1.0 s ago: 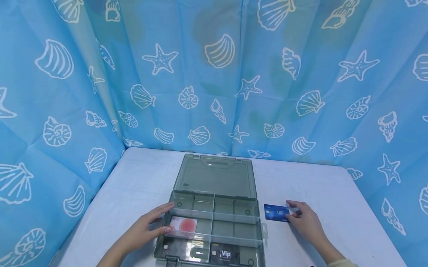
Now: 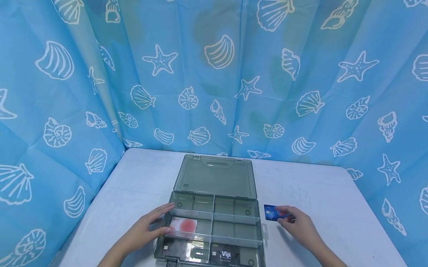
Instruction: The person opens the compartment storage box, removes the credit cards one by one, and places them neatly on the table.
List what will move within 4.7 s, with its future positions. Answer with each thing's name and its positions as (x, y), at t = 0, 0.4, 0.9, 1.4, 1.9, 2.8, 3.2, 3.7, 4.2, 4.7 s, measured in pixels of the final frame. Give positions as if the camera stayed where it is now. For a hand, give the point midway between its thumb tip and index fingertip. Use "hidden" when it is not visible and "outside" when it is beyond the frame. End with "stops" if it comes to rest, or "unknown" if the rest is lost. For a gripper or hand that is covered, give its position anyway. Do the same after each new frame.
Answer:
right hand: (278, 211) (271, 214) (263, 219) (258, 225) (253, 234) (248, 243) (245, 244) stops

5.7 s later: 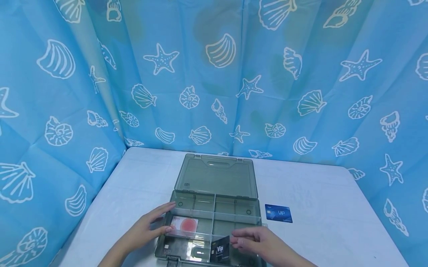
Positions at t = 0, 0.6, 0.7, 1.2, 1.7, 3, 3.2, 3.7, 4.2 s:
black VIP card: (220, 249) (218, 249) (218, 249) (218, 250) (220, 251) (233, 247) (235, 245) (246, 240) (260, 235)
right hand: (236, 231) (226, 233) (225, 235) (225, 238) (228, 238) (242, 234) (244, 231) (255, 227) (268, 222)

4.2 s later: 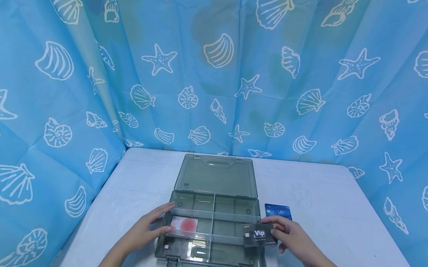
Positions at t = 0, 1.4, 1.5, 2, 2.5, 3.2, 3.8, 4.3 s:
black VIP card: (259, 234) (295, 220) (296, 220) (305, 215) stops
right hand: (268, 222) (302, 210) (302, 209) (311, 205) stops

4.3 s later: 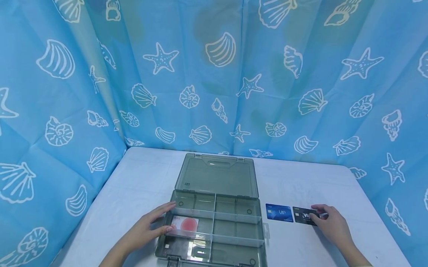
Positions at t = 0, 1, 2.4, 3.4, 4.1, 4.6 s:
right hand: (311, 207) (294, 209) (260, 223) (241, 222) (225, 220) (212, 218)

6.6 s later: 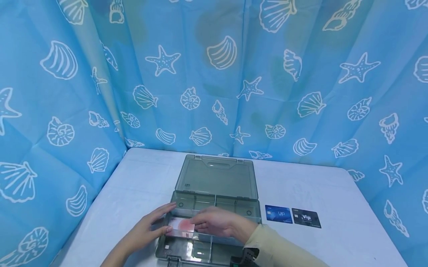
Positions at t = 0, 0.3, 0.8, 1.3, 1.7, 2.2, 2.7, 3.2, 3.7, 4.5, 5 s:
white card with red circles: (181, 227) (181, 227) (180, 224) (178, 222) (177, 222) (176, 222) (177, 222) (179, 222) (185, 221) (195, 221) (202, 220)
right hand: (196, 217) (198, 217) (197, 213) (193, 211) (187, 213) (184, 214) (185, 215) (189, 214) (195, 212) (207, 212) (214, 210)

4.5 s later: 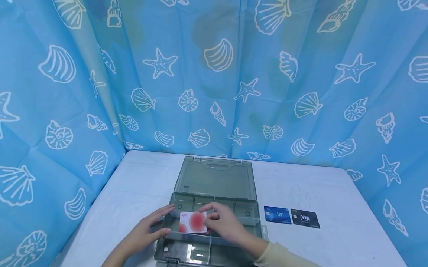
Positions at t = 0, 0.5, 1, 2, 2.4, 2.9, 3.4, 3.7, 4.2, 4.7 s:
white card with red circles: (193, 222) (200, 221) (208, 221) (228, 222) (237, 224) (251, 222) (264, 222) (273, 223) (284, 226) (283, 233)
right hand: (205, 213) (213, 212) (219, 210) (237, 210) (247, 212) (261, 211) (274, 213) (282, 213) (292, 216) (289, 222)

